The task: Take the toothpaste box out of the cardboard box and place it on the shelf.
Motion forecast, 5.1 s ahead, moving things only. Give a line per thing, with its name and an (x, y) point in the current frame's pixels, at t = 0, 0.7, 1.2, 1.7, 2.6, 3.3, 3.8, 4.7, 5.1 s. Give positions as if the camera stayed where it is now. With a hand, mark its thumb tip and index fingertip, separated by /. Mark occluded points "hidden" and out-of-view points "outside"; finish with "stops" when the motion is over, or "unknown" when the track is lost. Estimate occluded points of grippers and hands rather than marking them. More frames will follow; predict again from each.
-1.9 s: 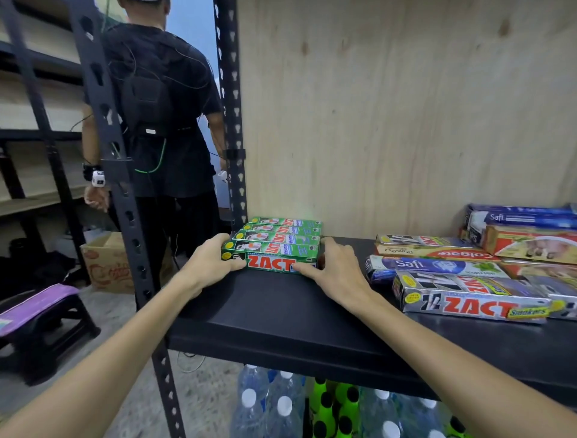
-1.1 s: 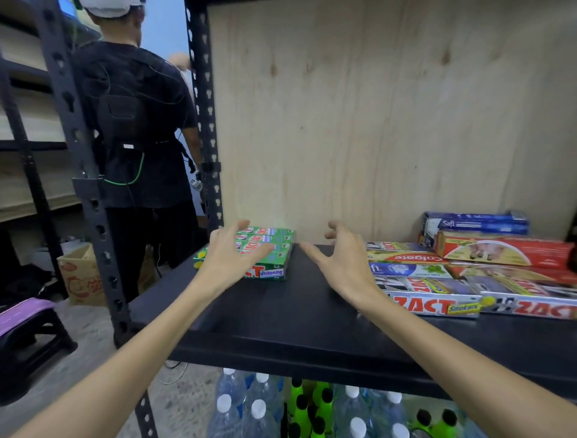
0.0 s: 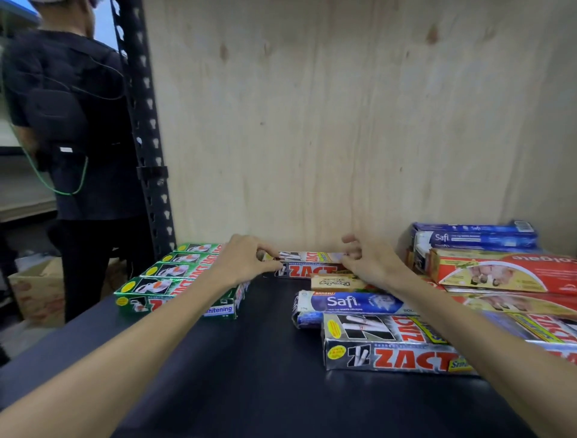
silver Zact toothpaste box: (406, 345) (406, 345) (406, 345) (402, 367) (304, 257) (298, 273) stops
left hand: (283, 265)/(279, 259) (271, 260)/(264, 244) (325, 275)/(327, 274) (362, 382)/(357, 341) (271, 252)/(272, 240) (272, 271)/(271, 254) (271, 268)/(267, 249) (413, 280)/(390, 253) (560, 368)/(507, 316)
right hand: (339, 256)/(342, 241) (331, 254)/(339, 236) (387, 270)/(387, 263) (459, 376)/(450, 348) (325, 258)/(334, 230) (324, 265)/(331, 246) (324, 265)/(335, 243) (503, 278)/(514, 256) outside

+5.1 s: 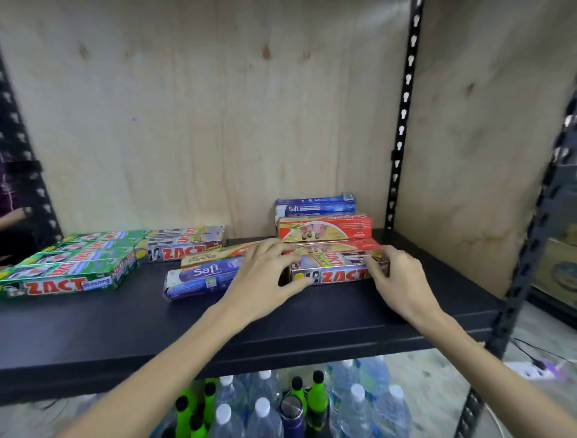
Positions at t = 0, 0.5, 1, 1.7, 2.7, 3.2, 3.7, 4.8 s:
silver Zact toothpaste box: (337, 267) (310, 302) (258, 314) (219, 334) (172, 232) (173, 252) (179, 258) (166, 258)
left hand: (313, 276)/(304, 253) (268, 314)/(263, 294) (208, 324)/(216, 289) (232, 377)/(227, 328) (122, 239)/(125, 220) (133, 254)/(140, 236) (137, 263)/(142, 242) (225, 233)/(207, 218)
right hand: (367, 259)/(374, 254) (353, 308)/(359, 276) (305, 329)/(311, 293) (251, 361)/(232, 356) (194, 230)/(210, 214) (198, 246)/(209, 234) (199, 258)/(214, 232) (270, 227)/(291, 205)

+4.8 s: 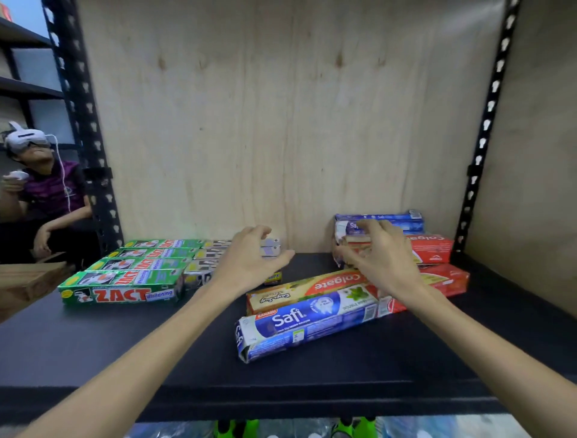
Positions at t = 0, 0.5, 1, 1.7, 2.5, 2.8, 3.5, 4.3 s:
silver Zact toothpaste box: (392, 268) (392, 268) (392, 268) (392, 268) (404, 236) (363, 256) (282, 296) (262, 284)
red Colgate toothpaste box: (410, 250) (401, 250) (453, 305) (466, 333) stops
left hand: (295, 251)/(272, 233) (378, 250)/(374, 249) (427, 317)/(405, 295) (400, 259)/(369, 266) (372, 230)/(362, 228) (324, 245)/(309, 245) (226, 294)/(220, 283) (212, 274)/(204, 264)
right hand: (341, 246)/(362, 223) (427, 248)/(452, 246) (510, 313)/(536, 289) (491, 275)/(495, 264) (434, 252)/(440, 221) (402, 277)/(406, 241) (327, 282)/(328, 260) (299, 289)/(307, 259)

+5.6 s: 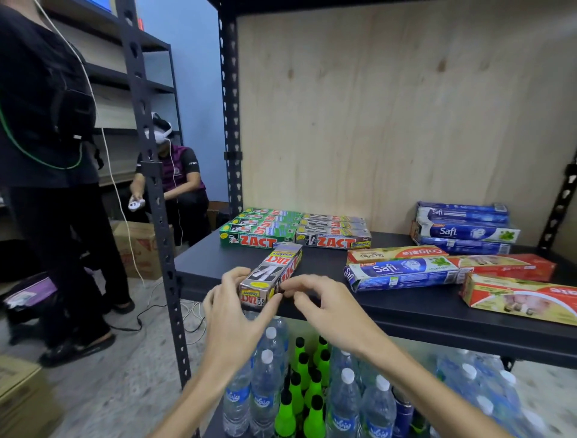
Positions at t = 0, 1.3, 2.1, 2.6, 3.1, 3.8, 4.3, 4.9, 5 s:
silver Zact toothpaste box: (271, 274) (334, 245) stops
blue Safi toothpaste box: (462, 212) (462, 212) (462, 212) (462, 212) (462, 212) (509, 214) (462, 196) (369, 220) (369, 219)
left hand: (279, 296)/(253, 274) (304, 243)/(304, 227) (355, 226)/(349, 212) (445, 239)/(421, 196) (458, 251)/(443, 210) (504, 227)/(473, 214) (430, 189)/(419, 190) (338, 233)/(324, 210) (340, 231)/(330, 208)
right hand: (297, 293)/(281, 285) (357, 244)/(368, 234) (417, 225)/(427, 214) (489, 246)/(514, 199) (499, 250)/(516, 206) (519, 226)/(539, 210) (495, 191)/(492, 199) (394, 234)/(408, 216) (394, 234)/(405, 213)

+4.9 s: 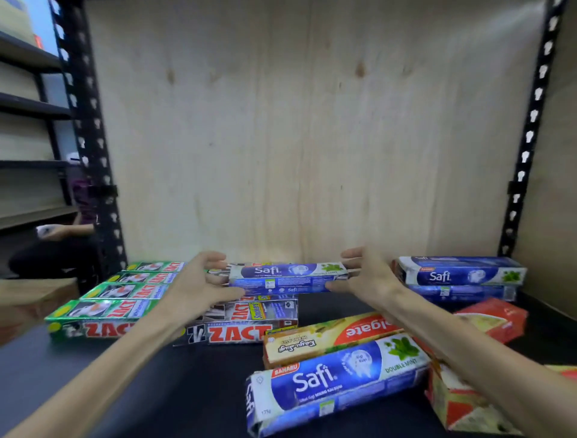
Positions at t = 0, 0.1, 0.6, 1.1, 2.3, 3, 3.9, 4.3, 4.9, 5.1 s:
blue Safi toothpaste box: (287, 277) (287, 276) (306, 267) (347, 272) (353, 271) stops
blue Safi toothpaste box: (463, 271) (463, 271) (463, 271) (463, 271) (472, 270) (374, 254) (359, 268) (363, 284) (351, 287) (352, 287)
left hand: (247, 300)/(228, 264) (249, 296)/(238, 260) (275, 272)/(266, 257) (316, 271)/(310, 257) (420, 275)/(401, 266) (313, 236)/(309, 245) (317, 268)/(307, 251) (326, 286)/(313, 273) (312, 292)/(304, 264) (316, 291)/(306, 268)
right hand: (328, 289)/(344, 259) (327, 289)/(340, 256) (342, 272)/(350, 254) (372, 267)/(380, 263) (476, 257)/(499, 266) (399, 259)/(401, 245) (393, 283)/(397, 271) (396, 296)/(409, 280) (385, 295)/(395, 268) (384, 289)/(397, 266)

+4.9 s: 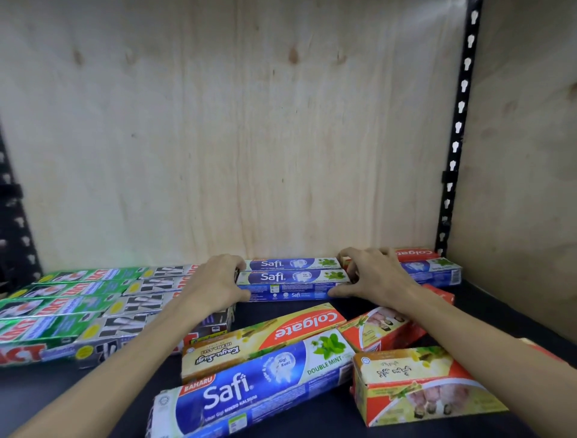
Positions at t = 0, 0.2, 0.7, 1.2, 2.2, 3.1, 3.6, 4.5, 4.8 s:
red and gold Colgate toothpaste box: (263, 337) (263, 337) (263, 337) (248, 343) (144, 382) stops
blue Safi toothpaste box: (252, 384) (252, 384) (256, 379) (242, 386) outside (300, 285) (299, 300) stops
left hand: (253, 292)/(246, 263) (256, 290)/(247, 266) (299, 404)/(300, 320) outside/(253, 325) outside (264, 294)/(264, 274) (262, 307)/(266, 269) (349, 278)/(334, 258) (386, 282)/(363, 266)
right hand: (325, 290)/(338, 261) (324, 284)/(340, 259) (329, 345)/(319, 300) (282, 412)/(290, 316) outside (340, 294)/(338, 269) (332, 311)/(333, 274) (408, 271)/(425, 247) (425, 274)/(441, 260)

